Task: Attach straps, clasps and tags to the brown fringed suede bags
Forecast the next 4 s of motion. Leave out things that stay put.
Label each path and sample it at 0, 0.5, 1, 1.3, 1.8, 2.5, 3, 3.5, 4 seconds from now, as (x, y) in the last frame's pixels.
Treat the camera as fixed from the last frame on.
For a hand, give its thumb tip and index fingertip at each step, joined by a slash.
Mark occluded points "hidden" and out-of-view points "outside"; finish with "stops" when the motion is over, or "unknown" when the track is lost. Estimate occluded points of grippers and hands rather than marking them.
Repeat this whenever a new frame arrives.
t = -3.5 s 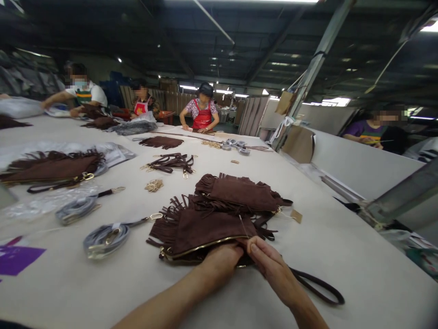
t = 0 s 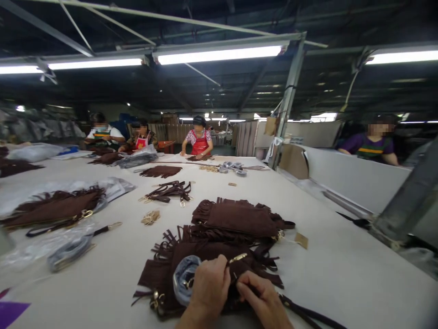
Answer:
left hand: (223, 269)/(228, 273) (232, 282)/(242, 282) (228, 259)/(230, 272) (240, 272)/(242, 284) (238, 278)/(241, 283) (240, 281)/(242, 288) (239, 282)/(242, 289) (239, 281)/(242, 289) (239, 284)/(241, 293)
right hand: (237, 282)/(243, 300) (237, 279)/(241, 295) (252, 278)/(250, 271) (252, 274)/(249, 273) (249, 278)/(248, 282) (244, 279)/(243, 283) (244, 280)/(243, 287) (243, 281)/(244, 289) (246, 282)/(246, 298)

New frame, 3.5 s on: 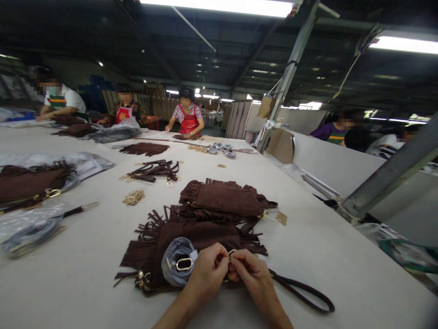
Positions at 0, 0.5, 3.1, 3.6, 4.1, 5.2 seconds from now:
brown fringed suede bag: (197, 248) (198, 248) (190, 258) (185, 259) (183, 265) (185, 269)
left hand: (225, 259)/(228, 265) (225, 261)/(227, 268) (144, 265)/(150, 270) (113, 312)/(135, 297) outside outside/(130, 316)
right hand: (231, 259)/(230, 265) (233, 260)/(232, 272) (190, 265)/(178, 262) outside outside unknown

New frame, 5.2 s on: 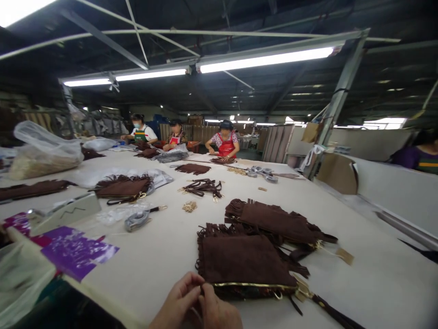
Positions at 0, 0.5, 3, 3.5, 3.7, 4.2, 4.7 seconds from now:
brown fringed suede bag: (243, 262) (242, 263) (176, 231) (173, 239) (175, 239) (172, 240) (173, 243)
brown fringed suede bag: (275, 222) (275, 222) (275, 222) (273, 221) (270, 231) (262, 260) (271, 266)
left hand: (202, 288)/(202, 286) (204, 302)/(204, 284) (126, 217)/(127, 218) (182, 256)/(187, 236) (183, 260)/(188, 238) (183, 248)/(187, 232) (237, 281)/(250, 269)

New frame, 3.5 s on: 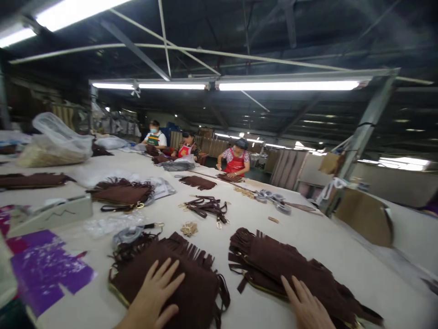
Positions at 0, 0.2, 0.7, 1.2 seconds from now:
brown fringed suede bag: (294, 272) (295, 289) outside outside
left hand: (175, 301)/(185, 273) (175, 308)/(185, 276) (177, 288)/(185, 266) outside

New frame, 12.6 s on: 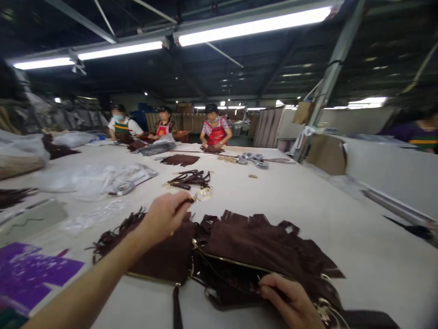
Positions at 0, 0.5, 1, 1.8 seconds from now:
coiled plastic-wrapped strap with gold clasps: (168, 212) (246, 317) (225, 299) (239, 303)
left hand: (190, 204)/(190, 207) (253, 263)/(258, 272) (274, 273)/(277, 285) (279, 265)/(278, 273)
right hand: (263, 288)/(263, 299) (271, 283)/(273, 297) (273, 280)/(272, 291) (305, 279)/(297, 269)

